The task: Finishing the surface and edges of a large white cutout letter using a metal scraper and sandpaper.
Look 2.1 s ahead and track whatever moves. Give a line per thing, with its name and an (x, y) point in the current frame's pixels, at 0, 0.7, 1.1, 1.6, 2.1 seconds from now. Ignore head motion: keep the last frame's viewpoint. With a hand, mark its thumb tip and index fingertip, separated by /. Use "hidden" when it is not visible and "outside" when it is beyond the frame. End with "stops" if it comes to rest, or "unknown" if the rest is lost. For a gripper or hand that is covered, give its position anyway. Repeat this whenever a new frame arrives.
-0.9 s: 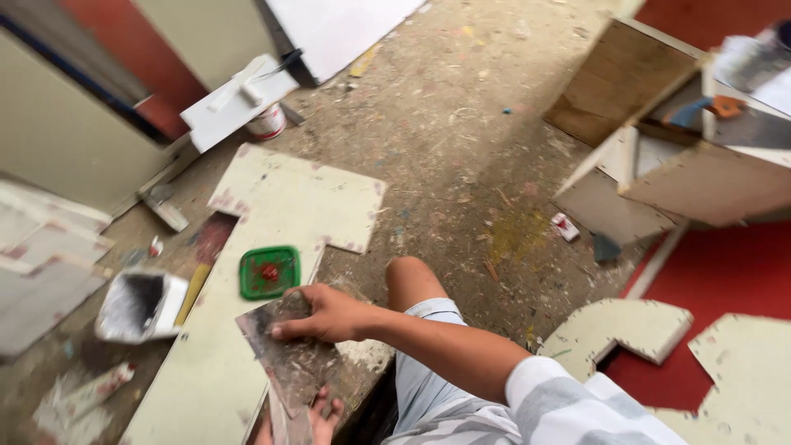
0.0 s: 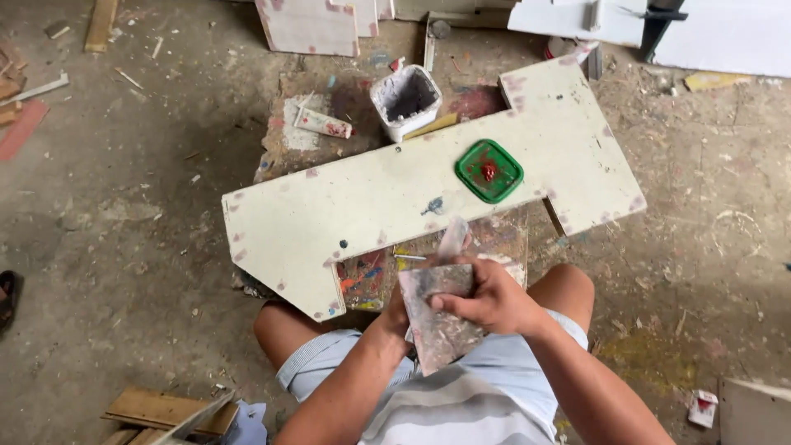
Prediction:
wide stained metal scraper: (440, 316) (424, 315) (454, 331) (445, 326) (496, 319)
narrow pinkish-grey scraper blade: (451, 242) (430, 251) (406, 248) (378, 247) (422, 258)
left hand: (439, 235)/(454, 242) (429, 260)/(448, 249) (377, 279)/(395, 278) (375, 232)/(391, 231) (408, 252)/(410, 254)
right hand: (434, 294)/(444, 286) (442, 318)/(432, 294) (453, 322)/(447, 311) (447, 343)/(439, 319) (506, 309)/(510, 302)

